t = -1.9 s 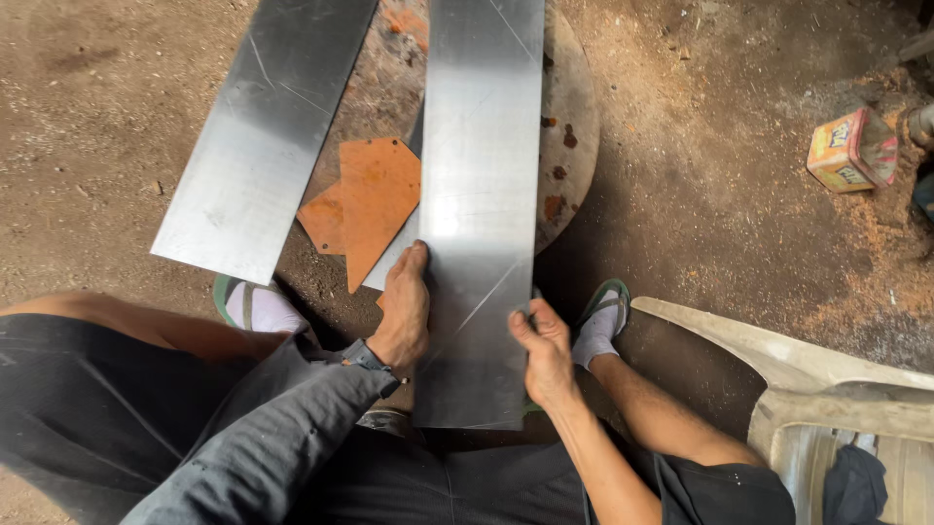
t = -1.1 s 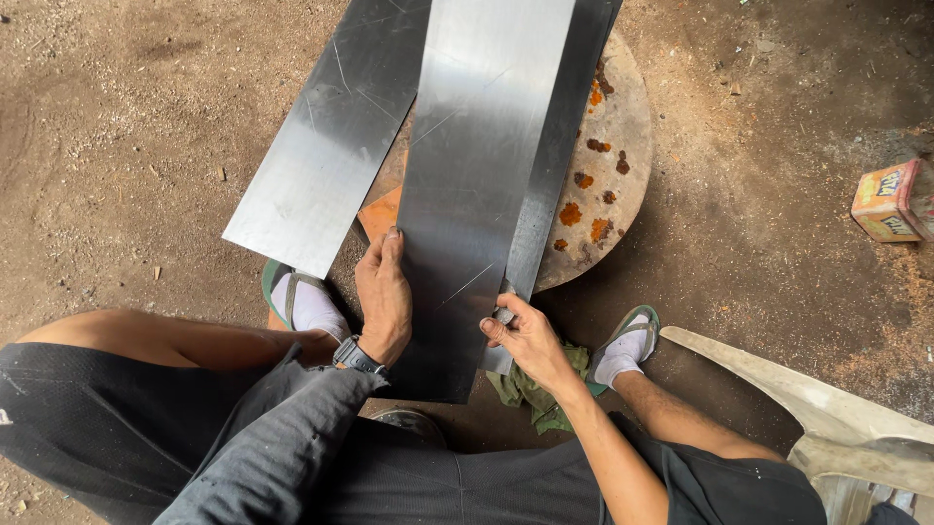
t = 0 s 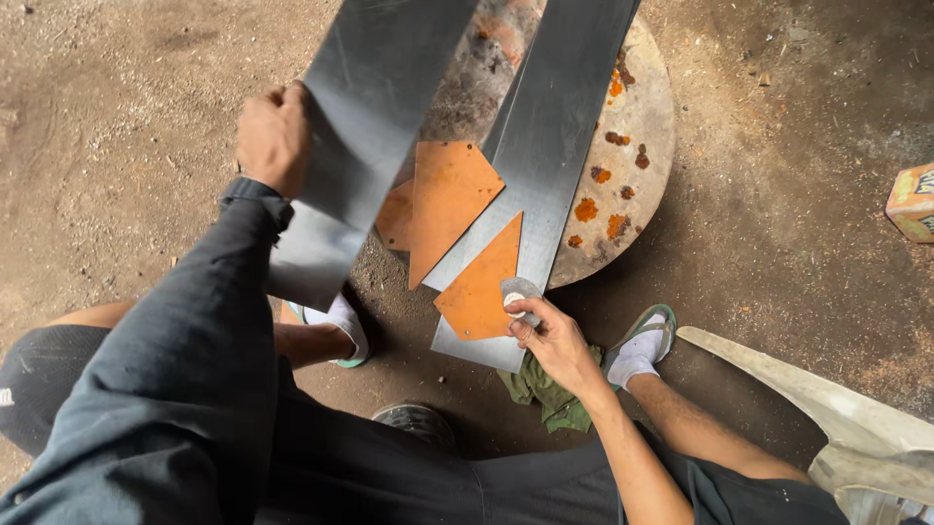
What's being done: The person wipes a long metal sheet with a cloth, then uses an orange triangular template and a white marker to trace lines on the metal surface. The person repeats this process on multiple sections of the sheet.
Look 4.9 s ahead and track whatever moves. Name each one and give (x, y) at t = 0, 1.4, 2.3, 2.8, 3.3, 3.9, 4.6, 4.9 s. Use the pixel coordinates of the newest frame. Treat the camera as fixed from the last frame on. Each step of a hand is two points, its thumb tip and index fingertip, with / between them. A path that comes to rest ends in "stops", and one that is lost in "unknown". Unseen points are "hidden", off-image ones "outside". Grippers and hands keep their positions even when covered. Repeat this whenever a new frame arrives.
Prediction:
long scribed metal sheet: (376, 95) (342, 120) stops
long metal sheet: (552, 139) (552, 139) (552, 139) (552, 139) (552, 139) (552, 139) (540, 130) (528, 168)
orange triangular template: (483, 287) (501, 269) (430, 191) (408, 169) (390, 175) stops
green cloth: (555, 391) (555, 391) (550, 340) (573, 366) (597, 311) (559, 284) (522, 192) (468, 327)
small worn cutting disc (marker): (518, 299) (579, 308) (581, 292) (581, 284) stops
left hand: (293, 83)/(302, 114) (494, 299)/(485, 238) (408, 187)/(415, 159) (445, 214)/(482, 192) (558, 290)/(564, 282) (543, 276)/(551, 229) (428, 313)/(431, 323) (425, 309)/(432, 315)
right hand: (510, 324)/(509, 311) (564, 320)/(570, 318) (551, 355)/(567, 324) (591, 370)/(581, 336) (625, 333)/(616, 285) (580, 289)/(560, 241) (499, 242)/(512, 198) (459, 376)/(449, 350)

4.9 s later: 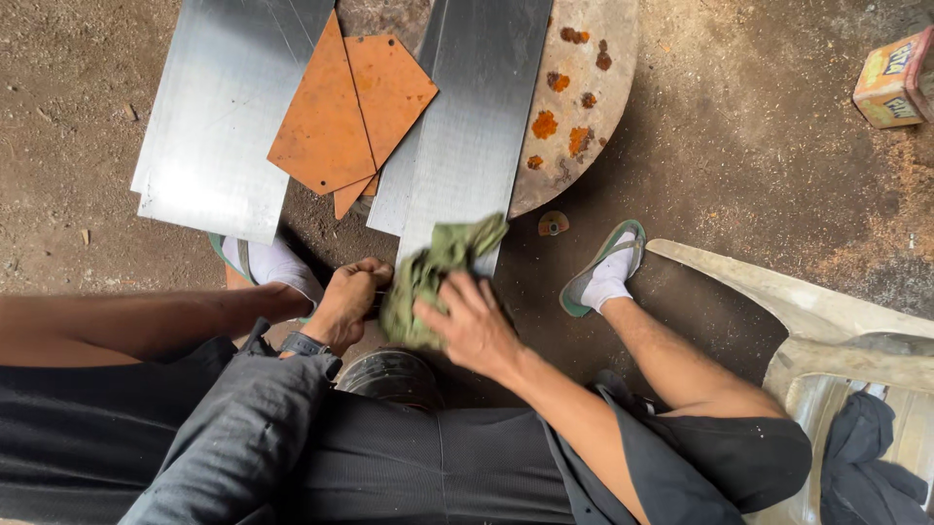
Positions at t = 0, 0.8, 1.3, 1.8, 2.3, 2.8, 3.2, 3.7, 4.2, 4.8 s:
long metal sheet: (482, 95) (498, 29) (477, 92) (477, 92) (477, 92) (477, 92) (477, 92) (477, 92) (477, 92) (474, 110)
green cloth: (435, 280) (468, 193) (486, 76) outside (475, 99) (454, 301) (450, 187) (494, 339) (503, 346) (503, 346)
left hand: (388, 264)/(397, 270) (397, 259)/(393, 241) (409, 220)/(441, 173) (426, 246)/(430, 228) (393, 228)/(420, 178) (373, 204)/(393, 173) (345, 193)/(355, 157) (370, 209)/(370, 192) (393, 269)/(400, 264) (379, 274)/(402, 257)
right hand: (433, 329)/(419, 305) (446, 259)/(437, 198) (473, 83)/(476, 23) outside (460, 144)/(454, 98) (456, 316)/(442, 276) (433, 245)/(404, 205) (498, 388)/(482, 345) (484, 302)/(489, 299) (482, 300)/(493, 304)

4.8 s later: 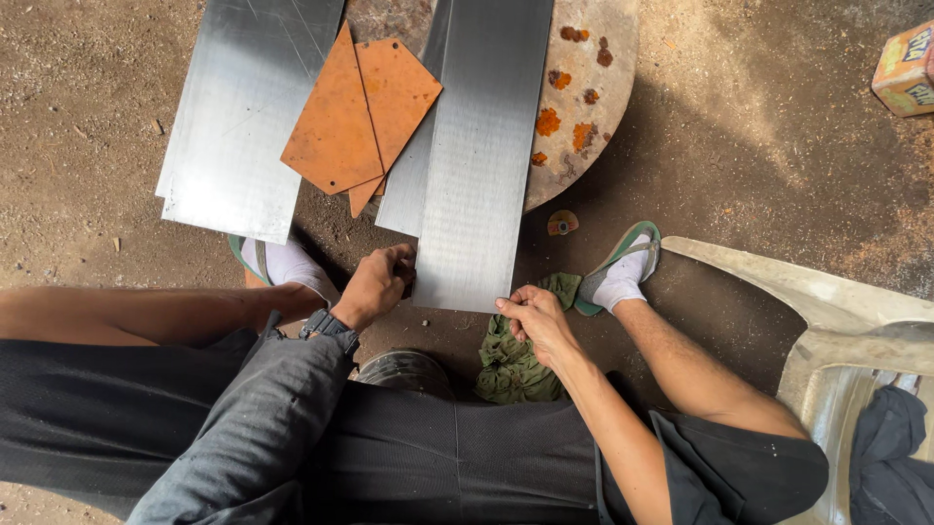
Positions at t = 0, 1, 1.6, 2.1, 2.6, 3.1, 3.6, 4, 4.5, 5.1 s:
long metal sheet: (486, 109) (492, 111) (500, 118) (519, 79) (529, 71) (514, 38) (504, 78) (501, 68) (480, 87) (473, 118)
orange triangular template: (333, 127) (333, 127) (333, 127) (333, 127) (333, 127) (334, 74) (371, 144) (381, 160) (434, 199) (453, 220)
small worn cutting disc (marker): (562, 223) (562, 223) (562, 223) (562, 223) hidden hidden hidden (529, 256) hidden hidden
left hand: (394, 277)/(417, 260) (436, 242)/(438, 244) (426, 239)/(417, 240) (452, 194)/(436, 180) (448, 209)/(437, 198) (365, 150)/(322, 82) (343, 143)/(340, 118) (359, 164)/(356, 142) (407, 208)/(412, 179) (397, 225)/(404, 190)
right hand: (498, 303)/(510, 306) (495, 305)/(498, 313) (574, 264)/(572, 265) (563, 241)/(569, 233) (557, 233)/(558, 208) (563, 230)/(561, 217) (495, 253)/(506, 244) (498, 261)/(504, 248) (494, 247)/(511, 238) (492, 261)/(497, 221)

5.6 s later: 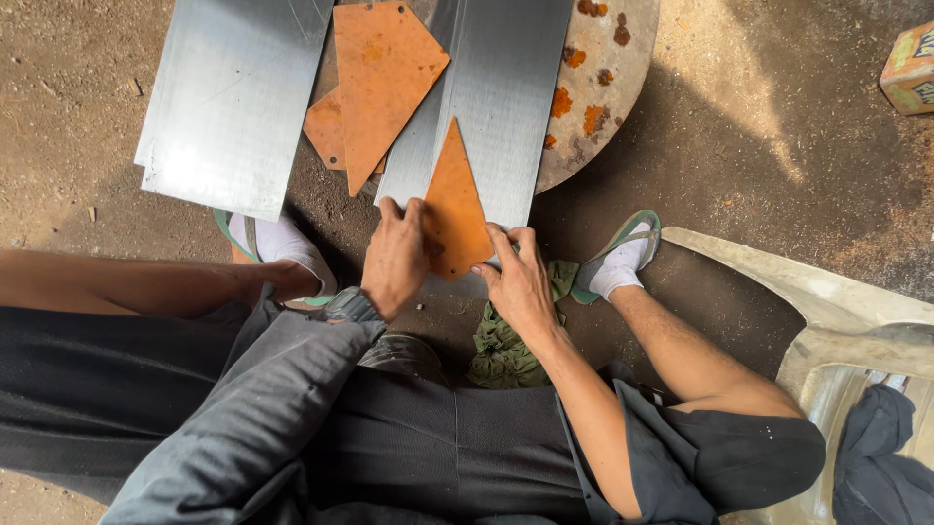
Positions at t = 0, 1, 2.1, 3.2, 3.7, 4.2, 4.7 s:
left hand: (426, 242)/(418, 207) (435, 250)/(458, 197) (427, 250)/(447, 202) stops
right hand: (473, 269)/(489, 224) (495, 268)/(515, 217) (488, 272)/(508, 222) stops

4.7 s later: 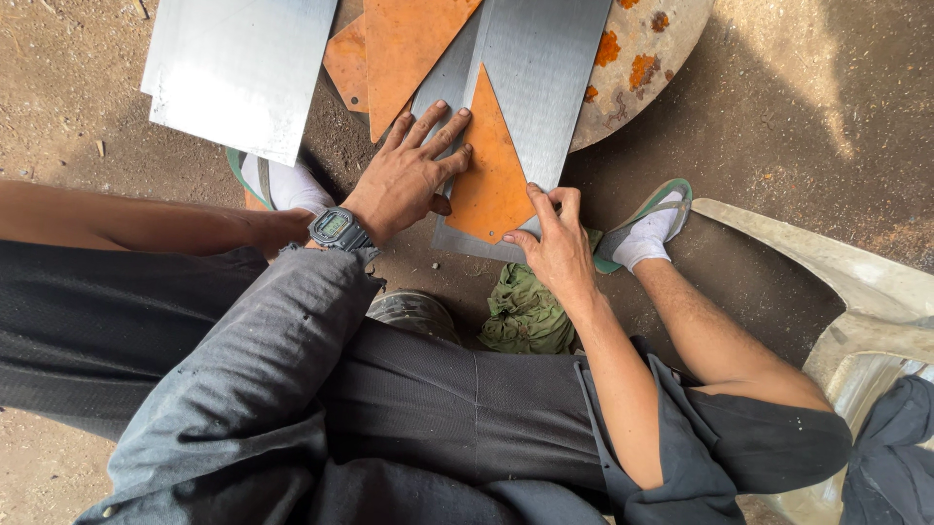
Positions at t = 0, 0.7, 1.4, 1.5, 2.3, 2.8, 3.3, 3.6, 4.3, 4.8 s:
orange triangular template: (489, 172) (498, 177) (502, 179) (502, 176) (504, 176) (504, 172) (506, 172) (504, 174) (503, 176) (505, 184)
small worn cutting disc (marker): hidden hidden (490, 252) (476, 256) hidden hidden hidden hidden hidden (564, 235)
left hand: (441, 214)/(466, 161) (461, 202)/(465, 166) (462, 189)/(488, 167) (462, 188)/(489, 163) (456, 198)/(487, 163) (449, 200)/(485, 164) (452, 200)/(487, 164) (459, 195)/(490, 161) (454, 200)/(490, 164) (469, 191)/(492, 167)
right hand: (504, 240)/(529, 188) (514, 237)/(543, 188) (494, 257)/(506, 256) (485, 262)/(491, 258) (468, 248)/(465, 245) (474, 249)/(470, 242) (482, 253)/(474, 245) (473, 254)/(464, 241) (476, 250)/(470, 245) (555, 236)/(568, 221)

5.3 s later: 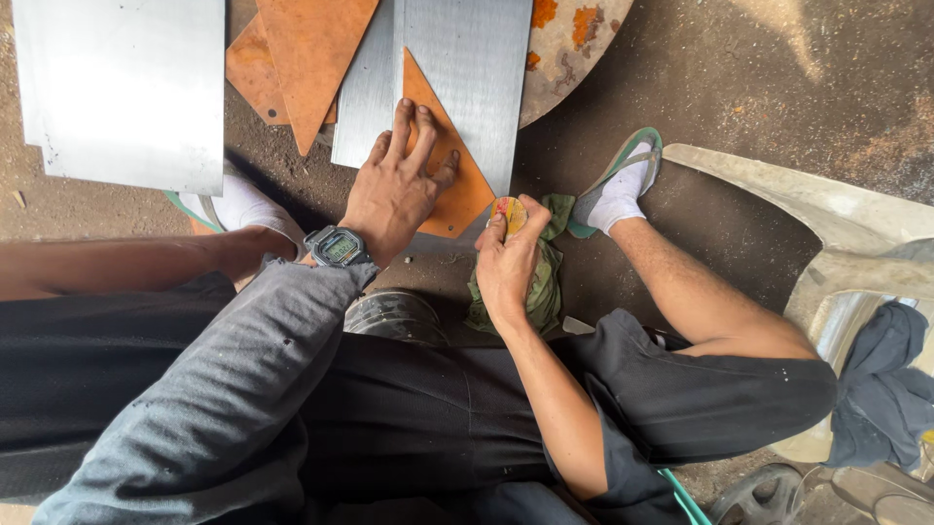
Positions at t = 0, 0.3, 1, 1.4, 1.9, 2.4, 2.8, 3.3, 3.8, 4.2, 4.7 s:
small worn cutting disc (marker): (509, 216) (509, 215) (520, 182) (434, 52) (415, 54) (494, 186) (506, 194) (513, 191) (483, 170) (429, 75) (507, 42)
left hand: (421, 194)/(457, 154) (421, 189)/(456, 153) (420, 190)/(452, 154) (412, 187)/(450, 153) (414, 189)/(448, 157) (411, 188)/(450, 151) (398, 198)/(451, 155) (394, 199)/(449, 158) (404, 201)/(450, 160) (424, 190)/(448, 160) (401, 190)/(449, 150)
right hand: (497, 216)/(520, 198) (497, 218)/(519, 202) (510, 189)/(532, 170) (436, 61)/(454, 67) (420, 61)/(438, 68) (498, 194)/(508, 194) (514, 203)/(510, 188) (508, 206)/(511, 183) (490, 182)/(490, 179) (439, 93)/(445, 82) (499, 76)/(511, 14)

